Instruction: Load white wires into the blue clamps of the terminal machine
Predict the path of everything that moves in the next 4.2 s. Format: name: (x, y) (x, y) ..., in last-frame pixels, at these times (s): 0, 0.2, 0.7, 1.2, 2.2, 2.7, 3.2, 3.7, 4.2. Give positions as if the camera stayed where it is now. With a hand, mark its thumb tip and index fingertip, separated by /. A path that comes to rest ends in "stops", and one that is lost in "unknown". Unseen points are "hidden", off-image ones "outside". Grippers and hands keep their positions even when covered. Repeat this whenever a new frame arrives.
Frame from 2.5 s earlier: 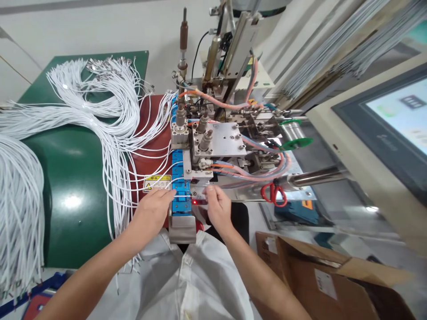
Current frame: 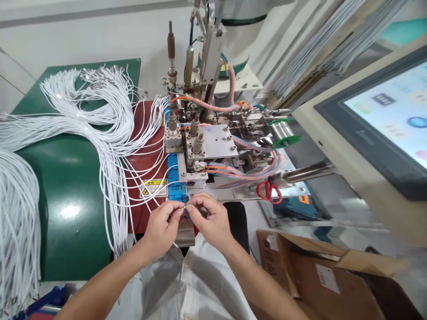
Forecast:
white wire: (183, 207) (185, 212) (182, 207) (182, 205) (176, 201) (175, 201) (167, 185) stops
left hand: (180, 209)/(185, 210) (183, 213)/(188, 216) (181, 210)/(184, 202) (179, 208)/(182, 197) (167, 202)/(177, 202) (168, 206)/(175, 202) (149, 253)/(148, 258) (185, 213)/(190, 206) (186, 204)/(191, 205)
right hand: (190, 205)/(188, 210) (193, 209)/(190, 215) (190, 207)/(187, 209) (192, 202)/(191, 207) (191, 194)/(191, 203) (201, 190)/(199, 201) (227, 195)/(218, 208) (198, 209)/(195, 211) (199, 206)/(193, 204)

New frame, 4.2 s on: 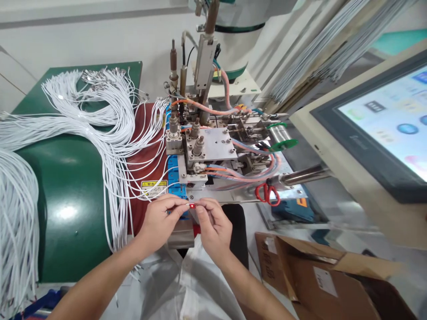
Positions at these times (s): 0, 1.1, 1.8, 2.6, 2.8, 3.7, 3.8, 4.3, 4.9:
left hand: (187, 205)/(191, 206) (185, 206)/(188, 209) (183, 206)/(188, 207) (179, 209)/(183, 210) (178, 210)/(184, 211) (178, 207)/(182, 208) (178, 207)/(182, 208) (174, 207)/(181, 206) (172, 202)/(176, 204)
right hand: (200, 207)/(194, 205) (193, 204)/(191, 207) (191, 205)/(190, 207) (189, 205)/(186, 209) (187, 204)/(185, 206) (189, 203)/(188, 204) (188, 203)/(187, 208) (193, 200)/(192, 207) (192, 200)/(192, 206)

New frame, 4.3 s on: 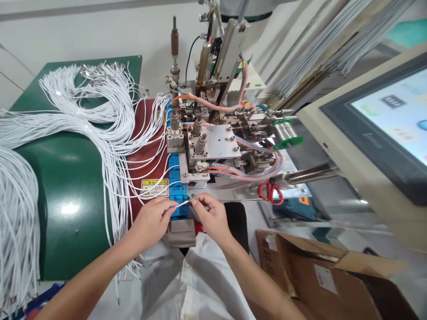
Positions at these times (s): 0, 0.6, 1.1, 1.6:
white wire: (181, 204) (180, 201) (180, 200) (167, 186)
left hand: (174, 207)/(182, 206) (172, 201)/(177, 203) (172, 203)/(177, 203) (163, 213)/(171, 207)
right hand: (194, 199)/(193, 207) (194, 199)/(193, 205) (192, 193)/(195, 206) (218, 190)/(210, 201)

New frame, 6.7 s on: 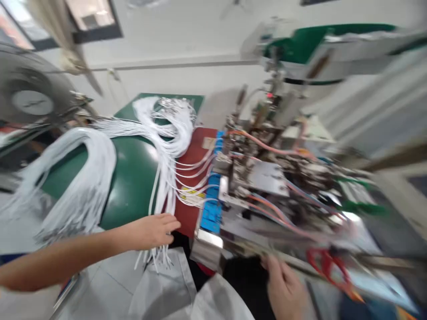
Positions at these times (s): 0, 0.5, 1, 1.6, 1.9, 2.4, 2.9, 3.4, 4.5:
white wire: hidden hidden (219, 217) (236, 216) (232, 219) (231, 218) (229, 216) (229, 221) (228, 217)
left hand: (172, 237)/(174, 242) (189, 250)/(180, 258) (213, 223)/(221, 226) (226, 222)/(236, 219) (225, 225)/(231, 226) (225, 222)/(229, 225) (224, 221)/(228, 224) (224, 224)/(226, 231) (223, 220)/(225, 211)

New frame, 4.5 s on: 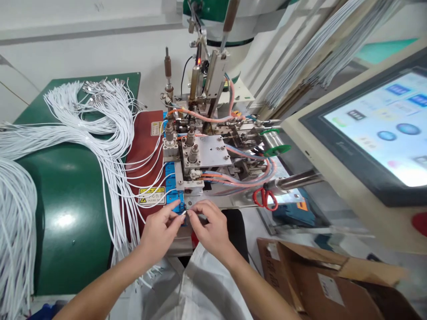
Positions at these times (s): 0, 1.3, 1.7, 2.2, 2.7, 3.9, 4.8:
white wire: (182, 214) (177, 207) (175, 207) (175, 207) (160, 195) stops
left hand: (180, 216)/(181, 204) (165, 212)/(173, 208) (165, 208)/(173, 208) (165, 212)/(171, 210) (144, 251)/(142, 256) (155, 235)/(163, 230) unknown
right hand: (192, 210)/(191, 216) (191, 207)/(188, 212) (188, 203)/(188, 210) (189, 200)/(193, 213) (214, 200)/(208, 213) (170, 258)/(169, 261) (161, 268)/(162, 276)

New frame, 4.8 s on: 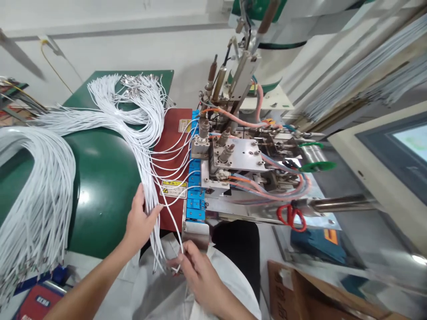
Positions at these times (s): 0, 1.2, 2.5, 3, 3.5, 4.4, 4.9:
white wire: (178, 234) (188, 237) hidden hidden (189, 232) (207, 216) (205, 217)
white wire with metal connector: hidden (179, 136) (181, 136) (134, 73) hidden hidden hidden
right hand: (178, 254)/(177, 262) (196, 261)/(200, 279) unknown

